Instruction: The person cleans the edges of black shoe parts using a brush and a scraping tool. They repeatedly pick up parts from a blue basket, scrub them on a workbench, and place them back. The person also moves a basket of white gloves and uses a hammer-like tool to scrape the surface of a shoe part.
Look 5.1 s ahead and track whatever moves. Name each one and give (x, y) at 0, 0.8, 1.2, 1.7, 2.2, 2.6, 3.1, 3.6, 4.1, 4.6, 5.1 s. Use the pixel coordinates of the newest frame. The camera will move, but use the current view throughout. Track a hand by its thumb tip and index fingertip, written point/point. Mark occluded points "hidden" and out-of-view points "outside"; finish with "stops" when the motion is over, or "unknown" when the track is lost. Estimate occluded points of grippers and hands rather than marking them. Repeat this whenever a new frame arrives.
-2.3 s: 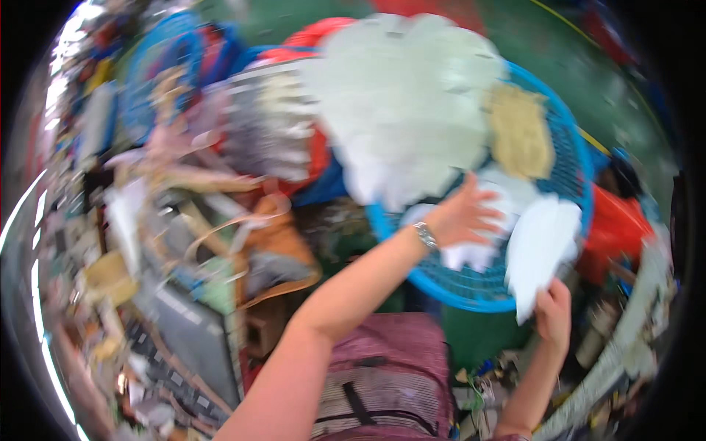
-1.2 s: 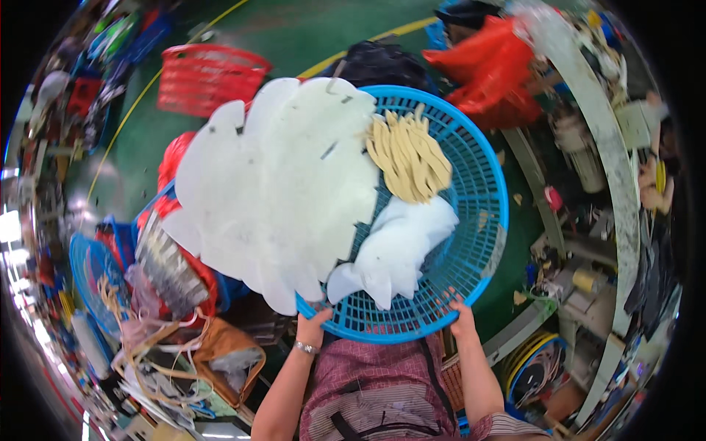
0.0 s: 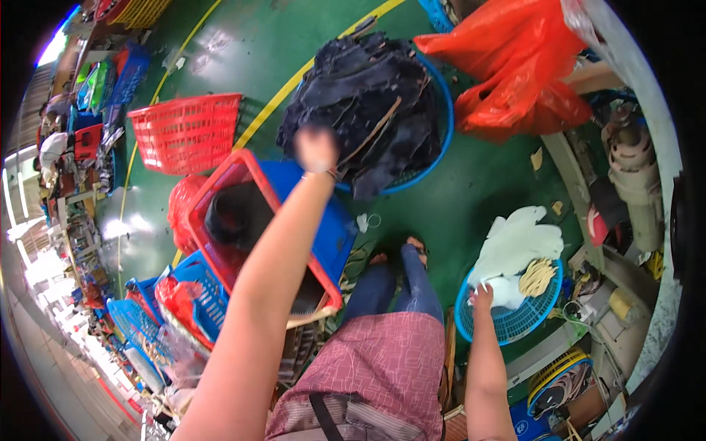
blue basket of dark furry pieces: (367, 114) (362, 99) (319, 65) (204, 45) (182, 248) (220, 283) (216, 323) (236, 329) stops
dark furry shoe piece: hidden (371, 114) (371, 114) (371, 114) (371, 114) (371, 114) (423, 202) (412, 72) hidden hidden hidden
small wooden chair: hidden hidden hidden hidden (441, 372) (441, 372) (441, 372) (441, 372) (445, 366) (449, 358) (429, 349)
left hand: (322, 135)/(310, 134) (277, 107)/(281, 119) (225, 67)/(239, 82) (105, 114)/(126, 121) (128, 272)/(152, 272) (156, 276)/(181, 272) (300, 405)/(290, 388) (240, 418)/(228, 412) outside outside outside
right hand: (479, 284)/(485, 281) (456, 116)/(461, 134) (451, 63)/(450, 79) outside (383, 121)/(377, 134) (401, 202)/(401, 206) (347, 315)/(358, 273) (262, 424)/(261, 387) (444, 361)/(449, 345) (417, 389)/(422, 378) (400, 373)/(405, 370)

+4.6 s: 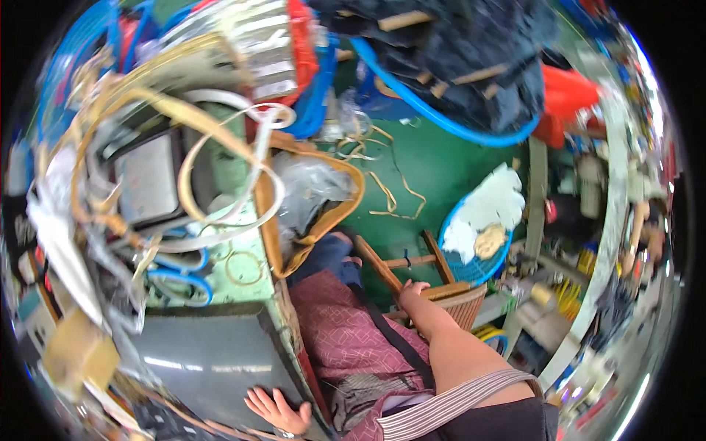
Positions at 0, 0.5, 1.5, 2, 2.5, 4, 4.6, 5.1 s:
small wooden chair: (425, 281) (413, 263) (384, 246) hidden hidden hidden hidden hidden
long beige and white strip: hidden hidden (358, 169) (463, 190) (335, 103) (155, 289) (264, 248) (264, 226)
left hand: (308, 403)/(271, 388) (317, 405)/(296, 391) (311, 387)/(271, 377) (428, 337)/(427, 309) outside outside outside (325, 440)/(351, 440)
right hand: (403, 300)/(407, 289) (376, 282)/(380, 282) (355, 158)/(356, 162) (583, 136)/(560, 134) (586, 123)/(584, 98) (248, 428)/(281, 428) (350, 430)/(342, 419) (303, 268)/(289, 254)

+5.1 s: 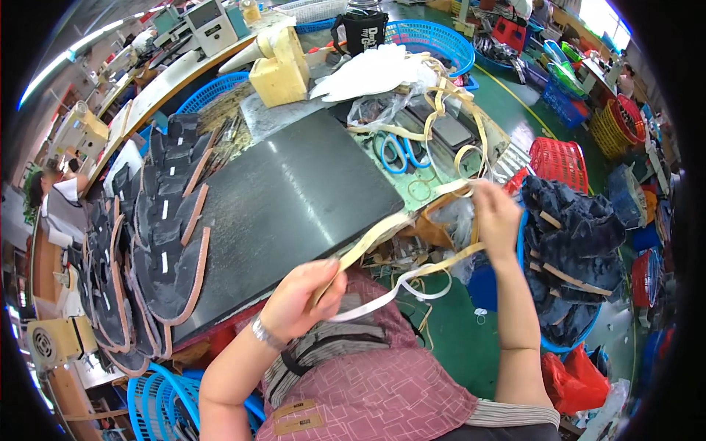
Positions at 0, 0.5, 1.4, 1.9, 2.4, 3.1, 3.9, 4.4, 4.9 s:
long beige and white strip: (397, 220) (394, 251) hidden hidden (342, 238) (342, 238) (342, 238) hidden hidden
metal hammer with wooden handle: hidden hidden hidden hidden hidden (377, 66) (348, 2) (323, 56) (291, 242)
black shoe upper with tan trim: (169, 276) (169, 276) (169, 276) (169, 276) (169, 276) (169, 276) (162, 275) (272, 220) (315, 276)
left hand: (328, 264)/(338, 289) (204, 345)/(209, 339) (279, 255)/(300, 231) unknown
right hand: (483, 187)/(482, 183) (551, 80)/(546, 80) (323, 102)/(319, 99) (371, 125)/(375, 123) (361, 72)/(362, 68) (367, 74)/(374, 69) (348, 6)/(357, 4) (314, 74)/(330, 77) (287, 255)/(281, 245)

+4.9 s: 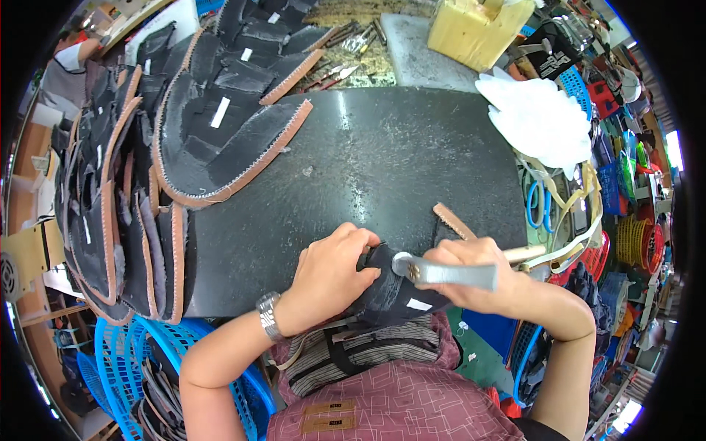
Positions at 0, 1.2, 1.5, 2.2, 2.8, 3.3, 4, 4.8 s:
metal hammer with wooden handle: (447, 271) (429, 268) (431, 261) (430, 267) (424, 259) (480, 231) (443, 253) (418, 254)
black shoe upper with tan trim: (414, 287) (394, 294) (400, 294) (401, 297) (412, 296) (455, 281) (387, 302) (368, 306)
left hand: (373, 267)/(367, 251) (359, 276)/(368, 255) (362, 283)/(371, 260) (373, 286)/(365, 259) (379, 287)/(374, 269) (400, 275)/(404, 264) (364, 258)/(380, 241) (349, 262)/(356, 245)
right hand: (433, 284)/(430, 267) (430, 273)/(423, 250) (430, 272)/(423, 246) (429, 275)/(424, 253) (425, 271)/(415, 245) (462, 255)/(466, 250) (444, 258)/(441, 232) (421, 262)/(421, 242)

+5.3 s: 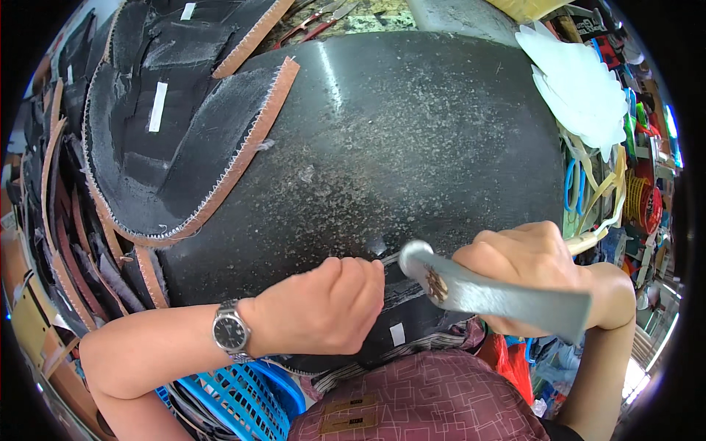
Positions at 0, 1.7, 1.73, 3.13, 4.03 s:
metal hammer with wooden handle: (472, 290) (422, 311) (426, 309) (410, 297) (409, 301)
black shoe upper with tan trim: (399, 314) (392, 329) (392, 328) (403, 309) (403, 311)
left hand: (355, 288)/(369, 269) (331, 309)/(332, 291) (332, 307)/(333, 290) (338, 317)/(338, 293) (339, 305)/(326, 290)
right hand: (469, 296)/(468, 271) (428, 322)/(410, 301) (430, 323)/(411, 301) (400, 301)/(401, 281) (413, 306)/(397, 281)

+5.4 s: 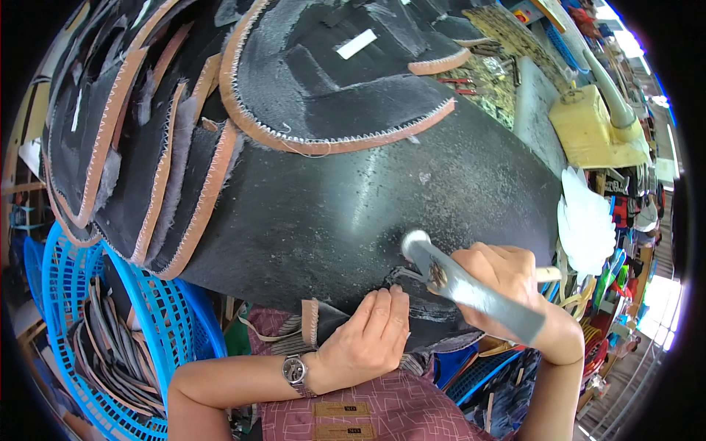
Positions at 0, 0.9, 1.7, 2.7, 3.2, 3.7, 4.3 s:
metal hammer with wooden handle: (461, 284) (604, 170) (580, 240) (466, 337) (459, 349) (483, 325) (486, 318)
black shoe upper with tan trim: (417, 314) (529, 167) stops
black shoe upper with tan trim: (331, 77) (331, 77) (449, 344) (418, 341) (418, 338) (425, 338) (428, 340)
left hand: (401, 326)/(398, 301) (479, 44)/(484, 15) (440, 313)/(431, 303) (393, 355)/(409, 308) (436, 288)/(437, 278) (418, 299)/(433, 286) (413, 306)/(434, 291)
right hand: (454, 295)/(456, 275) (597, 169)/(588, 159) (556, 256)/(550, 239) (458, 347)/(472, 327) (460, 350)/(469, 334) (478, 338)/(487, 311) (479, 322)/(487, 302)

